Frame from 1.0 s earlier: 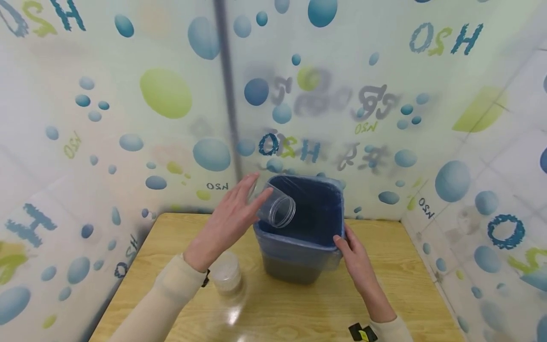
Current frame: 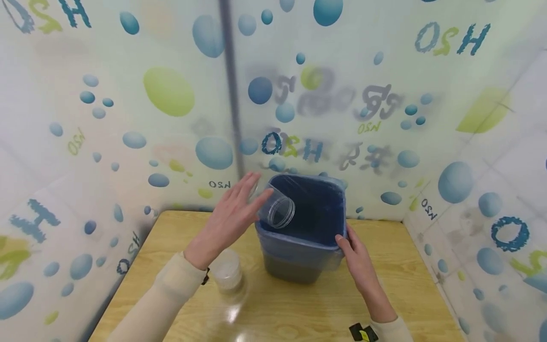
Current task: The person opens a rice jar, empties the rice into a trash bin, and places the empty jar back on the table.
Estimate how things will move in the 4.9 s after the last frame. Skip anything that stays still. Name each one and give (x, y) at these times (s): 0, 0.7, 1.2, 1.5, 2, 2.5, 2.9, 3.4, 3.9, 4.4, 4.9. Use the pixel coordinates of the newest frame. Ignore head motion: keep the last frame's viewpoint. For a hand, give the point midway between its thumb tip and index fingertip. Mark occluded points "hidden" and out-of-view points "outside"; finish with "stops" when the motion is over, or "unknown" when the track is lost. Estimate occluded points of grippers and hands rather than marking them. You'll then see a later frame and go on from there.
empty clear plastic jar: (272, 204) (272, 204) (272, 203) (273, 204) (271, 203) (270, 203) (266, 202) (260, 204) (250, 205) (239, 209) (227, 219)
left hand: (260, 204) (259, 205) (260, 205) (259, 205) (258, 205) (258, 205) (253, 205) (247, 205) (239, 207) (230, 212) (225, 223)

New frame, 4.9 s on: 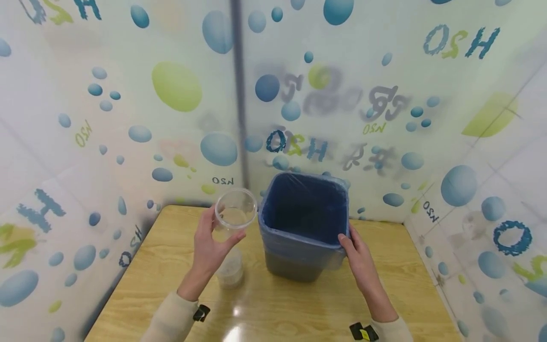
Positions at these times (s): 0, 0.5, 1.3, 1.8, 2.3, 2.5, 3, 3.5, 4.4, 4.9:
empty clear plastic jar: (232, 215) (221, 223) (189, 236) (183, 244) (182, 250) stops
left hand: (229, 219) (219, 226) (189, 238) (181, 245) (178, 253) (179, 253) (181, 253) (177, 254) (168, 261) (191, 258)
right hand: (339, 226) (338, 226) (339, 226) (339, 226) (339, 226) (338, 226) (339, 226) (339, 226) (344, 226) (351, 228)

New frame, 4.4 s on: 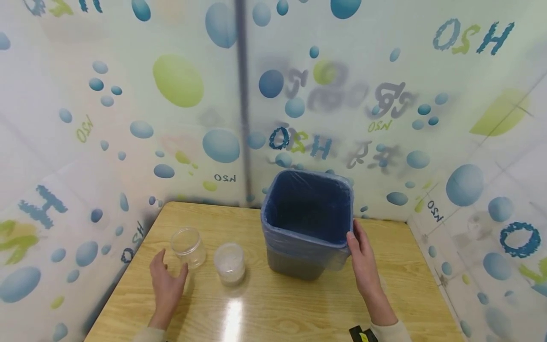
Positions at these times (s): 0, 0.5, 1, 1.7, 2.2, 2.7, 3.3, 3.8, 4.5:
clear plastic jar of rice: (231, 265) (231, 265) (231, 265) (230, 264) (229, 264) (229, 262) (219, 240) (232, 233) (260, 233)
clear plastic screw lid: (229, 256) (229, 256) (229, 256) (229, 256) (229, 257) (229, 256) (218, 231) (235, 223) (270, 226)
left hand: (170, 257) (193, 256) (217, 258) (221, 264) (226, 268) (226, 264) (218, 243) (230, 235) (254, 236)
right hand: (348, 225) (354, 227) (362, 231) (363, 236) (364, 236) (365, 236) (381, 229) (383, 227) (351, 222)

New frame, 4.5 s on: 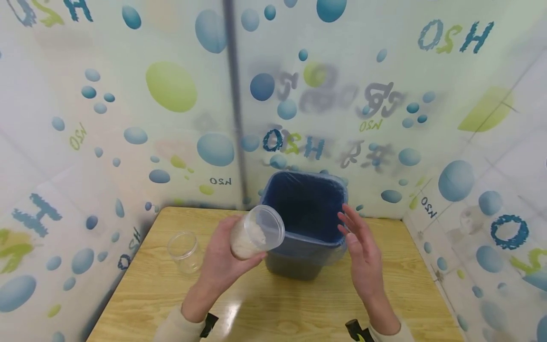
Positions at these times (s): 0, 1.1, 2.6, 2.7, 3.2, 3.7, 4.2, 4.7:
clear plastic jar of rice: (255, 234) (272, 241) (274, 246) (274, 247) (274, 251) (274, 250) (274, 249) (273, 246)
clear plastic screw lid: (265, 227) (291, 236) (292, 237) stops
left hand: (249, 237) (265, 242) (268, 245) (268, 247) (271, 253) (271, 250) (269, 250) (262, 246)
right hand: (344, 220) (279, 224) (278, 227) (279, 228) (277, 235) (282, 237) (283, 239) (284, 230)

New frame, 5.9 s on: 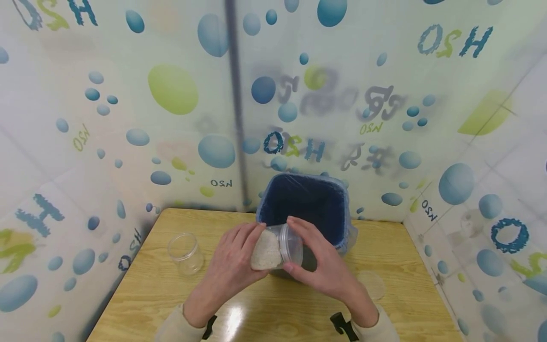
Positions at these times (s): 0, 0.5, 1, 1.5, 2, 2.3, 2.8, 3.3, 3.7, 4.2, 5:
right hand: (281, 244) (282, 249) (283, 250) (284, 233) (284, 243) (284, 248) (283, 252) (286, 231) (281, 237) (285, 244) (284, 234)

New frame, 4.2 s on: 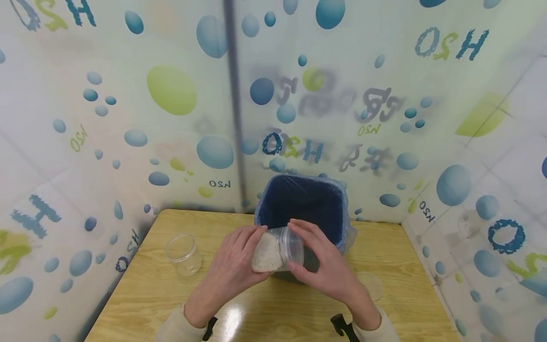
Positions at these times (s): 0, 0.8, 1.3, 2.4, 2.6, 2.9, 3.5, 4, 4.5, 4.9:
clear plastic screw lid: (294, 248) (296, 247) (297, 250) (297, 249) (297, 249) (297, 250) (298, 250) (299, 249) (317, 244) (341, 240)
right hand: (283, 245) (282, 235) (283, 243) (285, 242) (285, 244) (286, 247) (283, 239) (288, 243) (309, 241) (334, 237)

